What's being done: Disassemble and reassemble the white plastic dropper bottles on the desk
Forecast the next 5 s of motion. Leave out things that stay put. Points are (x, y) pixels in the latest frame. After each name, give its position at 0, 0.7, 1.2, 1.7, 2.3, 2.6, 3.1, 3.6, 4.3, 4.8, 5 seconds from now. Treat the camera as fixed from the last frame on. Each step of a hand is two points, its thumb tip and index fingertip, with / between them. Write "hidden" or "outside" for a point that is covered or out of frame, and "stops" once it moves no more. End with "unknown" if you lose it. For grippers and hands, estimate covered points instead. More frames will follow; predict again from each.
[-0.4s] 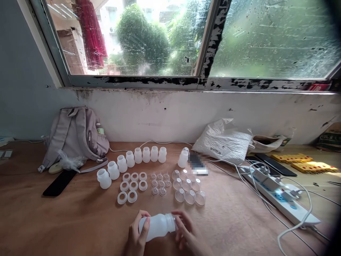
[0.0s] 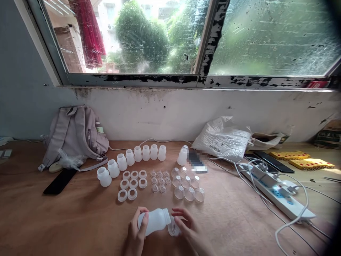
white plastic bottle: (155, 220) (150, 206) (165, 174) (170, 156) stops
white screw collar ring: (174, 227) (171, 224) (171, 224) (171, 224) (171, 224) (171, 224) (173, 223) (156, 222) (142, 215) (116, 183) (116, 183)
clear silicone nipple: (175, 228) (174, 225) (173, 222) (173, 222) (173, 222) (173, 222) (174, 222) (161, 223) (158, 210) (170, 192) (170, 191)
left hand: (148, 212)/(149, 216) (148, 212)/(144, 204) (147, 212)/(142, 199) (150, 214)/(149, 204) (152, 215)/(152, 207) (153, 216)/(154, 209) (155, 222)/(157, 211) (160, 229)/(160, 213) (142, 219)/(145, 205) (118, 185)/(116, 178) (116, 185)/(115, 179)
right hand: (175, 217)/(171, 211) (165, 208)/(162, 198) (175, 172)/(174, 173) (171, 151)/(171, 152) (172, 150)/(171, 151) (171, 149)/(170, 148) (171, 228)/(173, 221) (161, 218)/(160, 222) (163, 211)/(159, 212) (172, 196)/(167, 191) (174, 191)/(170, 187)

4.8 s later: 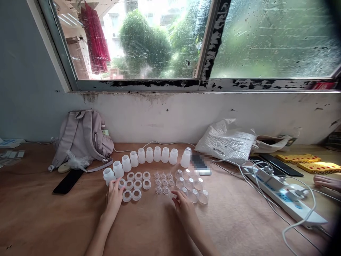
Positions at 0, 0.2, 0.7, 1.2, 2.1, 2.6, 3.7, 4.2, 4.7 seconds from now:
white plastic bottle: (185, 160) (185, 160) (185, 160) (185, 160) (185, 164) (165, 218) (165, 226) (169, 225) (166, 221)
clear plastic bottle cap: (188, 151) (188, 151) (188, 151) (188, 151) (198, 165) hidden hidden hidden (190, 220)
white screw collar ring: (187, 154) (187, 154) (187, 154) (187, 154) (193, 165) (175, 217) (180, 229) (182, 228) (182, 222)
clear silicone nipple: hidden hidden hidden hidden hidden (182, 217) (188, 228) (191, 228) (182, 217)
left hand: (122, 185)/(121, 178) (121, 186)/(120, 180) (121, 188)/(119, 180) (121, 188)/(122, 181) (139, 202)/(137, 192) (168, 231)/(161, 211) (172, 232)/(169, 233) (169, 222)/(168, 242) (174, 235)/(168, 223)
right hand: (175, 197)/(170, 192) (177, 192)/(174, 189) (177, 188)/(174, 190) (177, 187)/(175, 187) (189, 167)/(195, 158) unknown

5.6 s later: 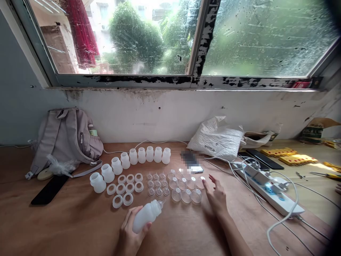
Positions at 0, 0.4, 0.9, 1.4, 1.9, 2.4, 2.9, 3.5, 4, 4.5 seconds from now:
white plastic bottle: (145, 217) (148, 222) (152, 234) (152, 231) (151, 229) (152, 230) (140, 209) (163, 197) (177, 159) (175, 158)
white screw collar ring: (156, 208) (160, 212) (165, 224) (164, 221) (163, 219) (165, 216) (162, 220) stops
clear silicone nipple: (161, 204) (165, 210) (172, 219) (170, 217) (169, 215) (170, 214) (164, 216) stops
left hand: (148, 221)/(142, 209) (151, 228)/(145, 212) (155, 227)/(158, 235) unknown
right hand: (205, 181)/(208, 175) (160, 217)/(161, 208) (160, 217)/(164, 224) (170, 207)/(168, 205) (169, 208)/(173, 214) (174, 212)/(172, 210) (163, 217)/(163, 217) (168, 203)/(169, 188) (177, 162)/(177, 155) (177, 180)/(175, 179)

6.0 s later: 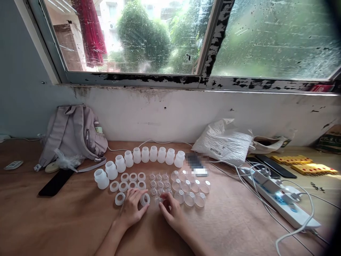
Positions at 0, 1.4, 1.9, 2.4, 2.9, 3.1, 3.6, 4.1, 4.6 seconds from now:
white screw collar ring: (114, 186) (114, 186) (114, 186) (119, 188) (151, 217) (151, 219) (158, 205) (164, 204) (164, 206)
clear silicone nipple: (161, 192) (161, 192) (161, 193) (159, 207) (152, 215) (152, 215) (159, 204) (164, 202) (165, 205)
left hand: (147, 204)/(149, 192) (144, 200)/(145, 189) (116, 189)/(117, 184) (120, 193)/(120, 191) (152, 225)/(154, 209) (152, 226)/(153, 208) (155, 196)/(157, 202) (163, 210)/(165, 201) (162, 217)/(165, 200)
right hand: (161, 203)/(160, 200) (164, 198)/(160, 190) (163, 197)/(161, 195) (160, 210)/(160, 211) (162, 208)/(159, 206) (160, 209)/(156, 208) (161, 209)/(159, 202) (165, 204)/(167, 205) (166, 208)/(165, 202)

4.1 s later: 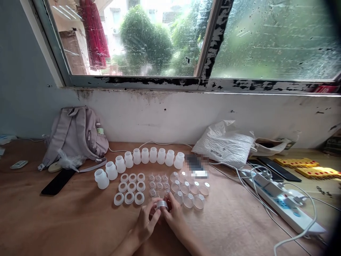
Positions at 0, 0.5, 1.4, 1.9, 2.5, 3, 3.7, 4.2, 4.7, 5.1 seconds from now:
white screw collar ring: (162, 205) (162, 207) (151, 201) (151, 201) (157, 195) (158, 195) (155, 201) (155, 203) (155, 206) (156, 207)
clear silicone nipple: (162, 203) (163, 206) (156, 202) (155, 202) (161, 196) (163, 196) (161, 200) (160, 203) (160, 205) (161, 206)
white plastic bottle: (102, 179) (102, 179) (102, 179) (102, 179) (102, 180) (127, 186) (141, 204) (140, 206) (141, 209) (143, 210)
left hand: (161, 210)/(163, 202) (160, 217)/(163, 201) (151, 199)/(153, 196) (155, 200)/(154, 202) (115, 182)/(101, 175) (126, 191)/(121, 180) (140, 211)/(140, 197) (141, 213)/(141, 198) (141, 213)/(141, 203) (143, 217)/(143, 202)
right hand: (163, 205)/(165, 206) (164, 209)/(163, 203) (161, 199)/(158, 197) (159, 202)/(165, 212) (163, 197)/(167, 204) (165, 197)/(165, 201) (163, 199)/(164, 205) (162, 198)/(166, 207) (160, 199)/(164, 208) (157, 208)/(156, 205)

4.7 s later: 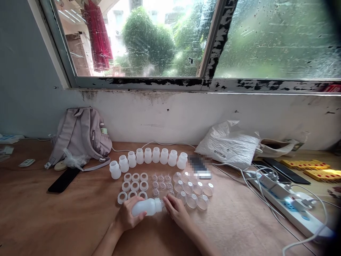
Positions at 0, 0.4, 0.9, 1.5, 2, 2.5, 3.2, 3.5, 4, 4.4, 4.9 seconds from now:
white screw collar ring: (158, 205) (159, 206) (161, 206) (162, 206) (160, 206) (158, 202) (160, 205) (159, 205) (152, 194) (99, 175) (101, 176)
clear silicone nipple: (163, 205) (164, 206) (167, 207) (167, 206) (165, 204) (164, 200) (165, 203) (165, 203) (155, 188) (96, 172) (99, 172)
white plastic bottle: (144, 208) (146, 209) (147, 208) (149, 209) (147, 208) (146, 206) (147, 208) (147, 210) (144, 215) (104, 182) (103, 182)
clear plastic bottle cap: (181, 198) (181, 198) (181, 198) (181, 198) (180, 199) (168, 198) (165, 203) (166, 203) (154, 188) (97, 172) (99, 173)
left hand: (144, 212)/(145, 202) (147, 216)/(146, 201) (149, 214)/(148, 199) (150, 216)/(149, 200) (148, 217)/(146, 204) (148, 214)/(145, 206) (149, 216)/(145, 208) (148, 215)/(146, 208) (142, 218)/(148, 212) (110, 185)/(104, 180) (108, 180)/(97, 170)
right hand: (163, 198)/(167, 208) (161, 207)/(159, 204) (159, 211)/(161, 204) (167, 198)/(168, 204) (179, 196)/(180, 195) (174, 198)/(173, 194) (168, 201)/(169, 201) (168, 202)/(170, 203) (175, 196)/(170, 194) (173, 197)/(169, 198) (168, 201)/(166, 202)

